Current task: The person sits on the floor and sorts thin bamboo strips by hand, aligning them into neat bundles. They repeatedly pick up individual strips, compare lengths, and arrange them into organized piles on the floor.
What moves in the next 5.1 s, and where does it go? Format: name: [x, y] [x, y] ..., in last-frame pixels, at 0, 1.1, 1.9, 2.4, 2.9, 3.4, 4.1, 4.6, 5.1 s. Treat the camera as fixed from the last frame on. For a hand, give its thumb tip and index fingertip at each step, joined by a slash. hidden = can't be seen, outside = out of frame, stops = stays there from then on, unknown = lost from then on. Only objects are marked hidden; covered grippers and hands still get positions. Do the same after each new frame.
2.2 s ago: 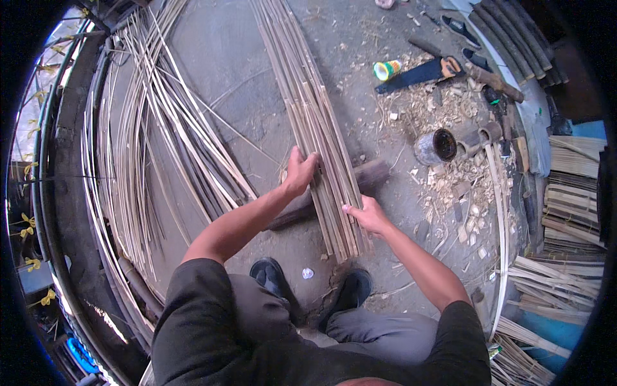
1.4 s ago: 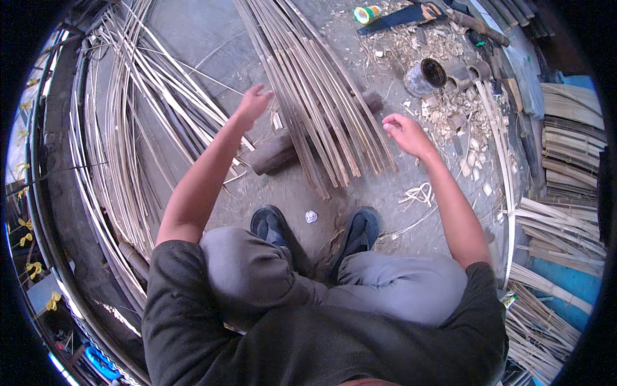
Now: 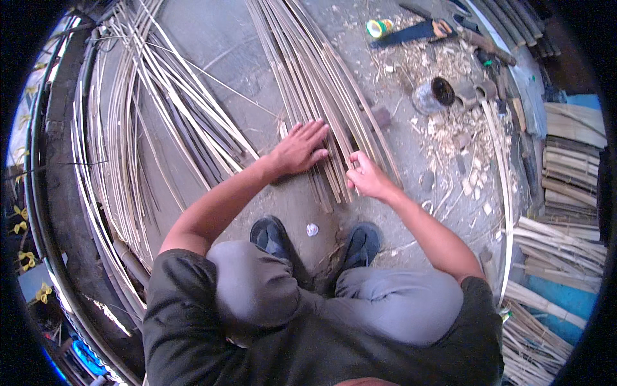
flat aligned bundle of bamboo strips: hidden [293, 94] [291, 102] [290, 107] [293, 113] [291, 115] [265, 120] [263, 122] [274, 114]
thin bamboo strip: hidden hidden [369, 83] [359, 93] [317, 109] [300, 117] hidden hidden hidden
left hand: [326, 153]/[327, 126] [307, 122]/[308, 126] [300, 124]/[302, 127] [300, 129]/[304, 132] [303, 131]/[308, 134] [299, 133]/[303, 134] [273, 138]/[273, 142] [275, 141]/[275, 148] [287, 137]/[293, 141]
right hand: [348, 171]/[350, 166] [323, 164]/[320, 158] [401, 139]/[399, 142] [382, 140]/[379, 147] [336, 160]/[333, 168] [316, 169]/[314, 175] [328, 174]/[329, 165] [317, 189]/[318, 176] [314, 173]/[316, 169]

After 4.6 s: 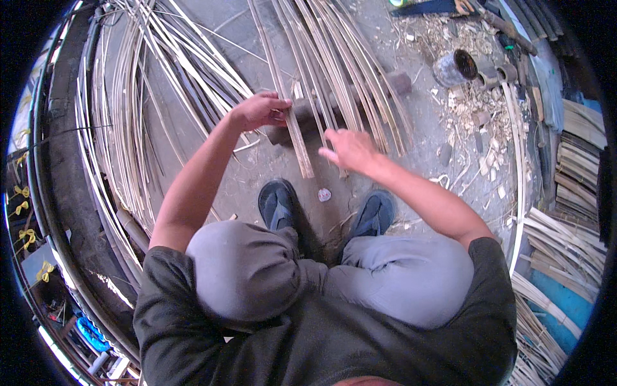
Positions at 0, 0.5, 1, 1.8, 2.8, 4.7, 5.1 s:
flat aligned bundle of bamboo strips: [279, 79] [291, 71] [297, 75] [291, 76] [283, 65] [296, 75] [301, 79]
thin bamboo strip: hidden [319, 68] [311, 79] hidden hidden hidden hidden
left hand: [291, 99]/[290, 106] [303, 95]/[310, 100] [305, 91]/[312, 98] [302, 94]/[305, 103] [299, 97]/[302, 103] [311, 98]/[315, 104] [315, 97]/[317, 102]
right hand: [333, 151]/[335, 138] [331, 133]/[333, 130] [327, 141]/[327, 149] [392, 90]/[393, 93] [331, 144]/[339, 126] [338, 123]/[336, 125] [330, 139]/[332, 144]

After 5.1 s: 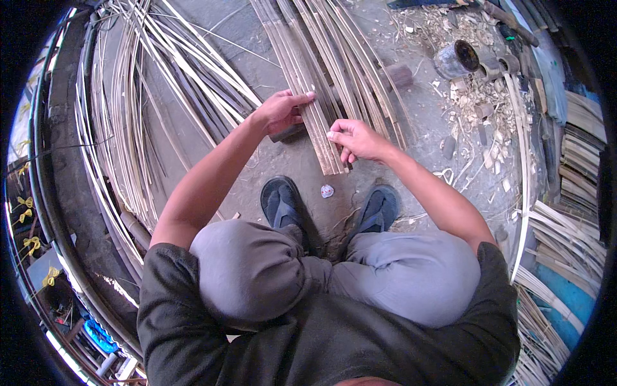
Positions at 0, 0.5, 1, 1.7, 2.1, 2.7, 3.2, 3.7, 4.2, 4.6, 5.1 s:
right hand: [330, 135]/[332, 141] [391, 90]/[394, 92] [366, 116]/[374, 113] [347, 133]/[352, 126] [334, 123]/[335, 128] [327, 138]/[329, 136] [351, 110]/[351, 111] [366, 135]/[376, 128] [376, 128]/[379, 117] [397, 115]/[397, 114] [386, 118]/[386, 115]

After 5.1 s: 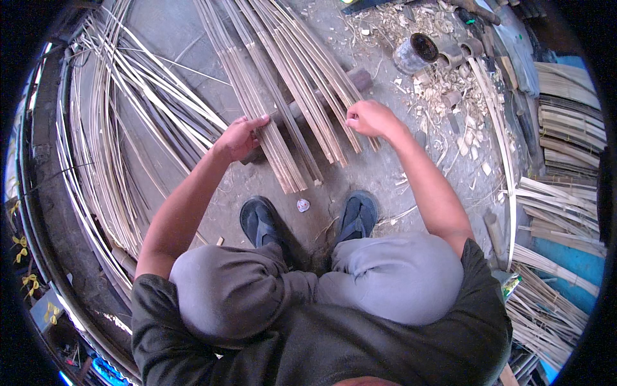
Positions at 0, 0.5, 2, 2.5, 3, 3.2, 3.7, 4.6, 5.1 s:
thin bamboo strip: hidden [299, 50] [273, 80] [270, 93] [273, 90] [273, 89] hidden hidden hidden
right hand: [349, 124]/[349, 121] [334, 115]/[341, 115] [300, 139]/[300, 137] [298, 149]/[300, 152] [300, 146]/[302, 150] [304, 143]/[303, 145] [381, 85]/[382, 81] [376, 109]/[378, 113] [362, 106]/[366, 95]

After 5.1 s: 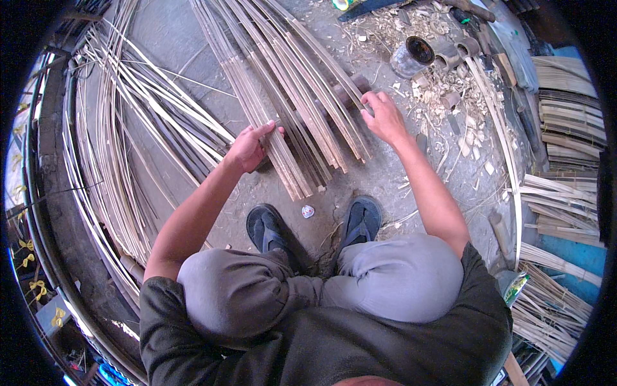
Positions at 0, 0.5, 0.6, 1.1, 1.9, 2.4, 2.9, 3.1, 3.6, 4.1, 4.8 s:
flat aligned bundle of bamboo strips: [255, 100] [253, 102] [254, 103] [254, 104] [250, 105] stops
right hand: [363, 112]/[367, 102] [352, 126]/[353, 113] [352, 125]/[353, 113] [351, 131]/[353, 119] [343, 132]/[347, 127] [345, 141]/[348, 136] [337, 148]/[340, 153] [340, 138]/[341, 151] [337, 136]/[334, 150] [328, 145]/[336, 138] [323, 141]/[327, 140]

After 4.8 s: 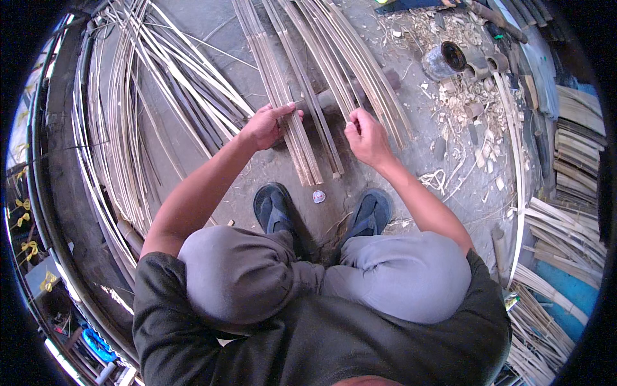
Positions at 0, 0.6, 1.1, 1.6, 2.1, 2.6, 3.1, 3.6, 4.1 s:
thin bamboo strip: [330, 72] [302, 90] hidden hidden hidden hidden hidden hidden hidden
thin bamboo strip: hidden hidden hidden hidden [380, 55] [350, 55] [306, 88] [303, 89] hidden
right hand: [347, 128]/[350, 127] [325, 150]/[327, 158] [341, 136]/[339, 141] [408, 119]/[411, 119] [414, 115]/[415, 111] [380, 97]/[373, 107] [331, 149]/[331, 152] [329, 152]/[325, 156] [371, 133]/[380, 130]

